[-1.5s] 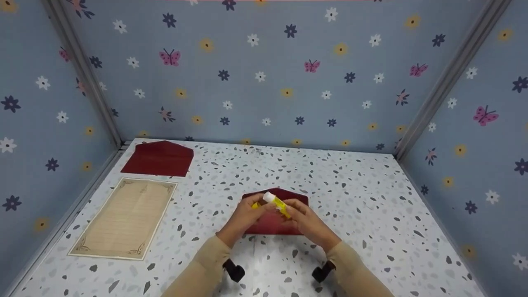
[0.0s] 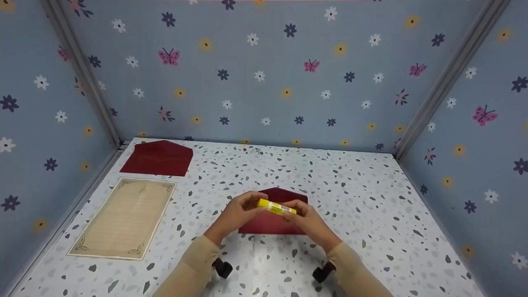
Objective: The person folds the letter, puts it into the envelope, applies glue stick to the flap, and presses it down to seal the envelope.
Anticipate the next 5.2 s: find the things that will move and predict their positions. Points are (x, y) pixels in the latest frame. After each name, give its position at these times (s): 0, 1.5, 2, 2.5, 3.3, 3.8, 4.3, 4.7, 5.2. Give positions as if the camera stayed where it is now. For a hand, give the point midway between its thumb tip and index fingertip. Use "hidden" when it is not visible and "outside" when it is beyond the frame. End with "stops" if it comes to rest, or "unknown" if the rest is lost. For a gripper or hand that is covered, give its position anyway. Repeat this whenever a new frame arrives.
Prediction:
yellow glue stick: (277, 208) (276, 214) (276, 215) (299, 208) (352, 204) (360, 208) stops
left hand: (260, 199) (266, 204) (269, 204) (263, 207) (253, 209) (249, 208) (248, 207) (247, 203) (249, 199)
right hand: (277, 205) (271, 215) (271, 218) (292, 210) (342, 202) (350, 205) (352, 204) (357, 193) (346, 183)

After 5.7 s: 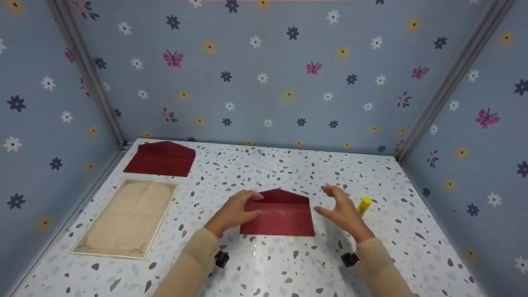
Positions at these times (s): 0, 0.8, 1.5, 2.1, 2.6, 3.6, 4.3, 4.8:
left hand: (256, 200) (261, 200) (262, 205) (263, 212) (263, 212) (263, 214) (255, 213) (257, 213)
right hand: (312, 193) (288, 200) (287, 205) (283, 214) (282, 215) (284, 213) (292, 214) (286, 214)

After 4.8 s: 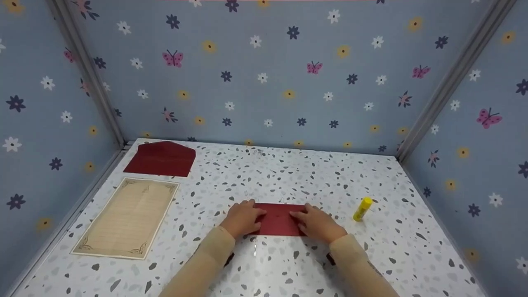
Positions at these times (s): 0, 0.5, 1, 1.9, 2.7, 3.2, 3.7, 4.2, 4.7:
right hand: (287, 214) (282, 215) (279, 217) (276, 214) (292, 214) (292, 213) (282, 213) (281, 213) (288, 213)

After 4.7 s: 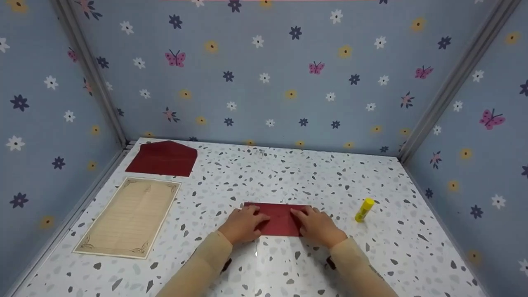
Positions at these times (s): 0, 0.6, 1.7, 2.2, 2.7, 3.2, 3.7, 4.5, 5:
dark red envelope: (278, 219) (278, 220) (279, 215) (277, 199) (277, 197) (277, 193) (277, 181) (276, 171) (276, 171)
left hand: (259, 219) (254, 219) (253, 230) (254, 212) (254, 211) (255, 208) (256, 194) unknown
right hand: (289, 214) (294, 217) (296, 228) (292, 210) (291, 210) (289, 208) (286, 194) (285, 183) (286, 183)

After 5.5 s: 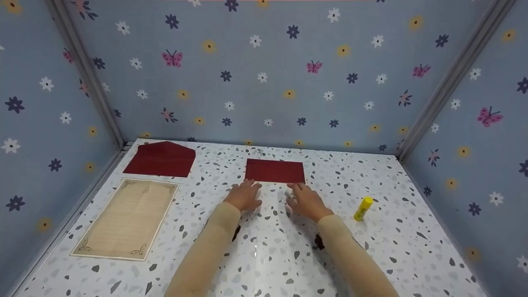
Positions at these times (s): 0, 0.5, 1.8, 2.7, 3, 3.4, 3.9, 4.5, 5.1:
beige letter paper with ornate border: (127, 218) (127, 218) (128, 216) (141, 221) (155, 224) (178, 226) (201, 229) (227, 228) (255, 230)
left hand: (255, 189) (242, 192) (144, 200) (154, 206) (168, 209) (190, 211) (205, 215) (230, 214) (256, 216)
right hand: (281, 188) (272, 195) (246, 203) (264, 200) (269, 199) (279, 198) (284, 198) (291, 199) (290, 207)

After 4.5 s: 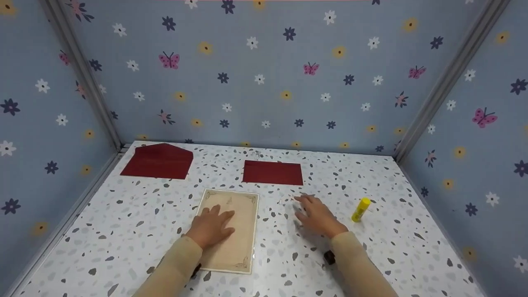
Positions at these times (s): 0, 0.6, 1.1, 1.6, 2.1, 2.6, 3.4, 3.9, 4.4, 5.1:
beige letter paper with ornate border: (224, 230) (252, 231) (269, 228) (270, 228) (270, 228) (270, 228) (270, 228) (271, 228) (271, 226) (273, 220)
left hand: (228, 216) (254, 217) (269, 215) (262, 220) (252, 238) (252, 239) (252, 239) (252, 239) (252, 240) (253, 234)
right hand: (289, 200) (288, 209) (287, 214) (288, 217) (289, 217) (284, 203) (280, 197) (279, 197) (282, 188) (285, 180)

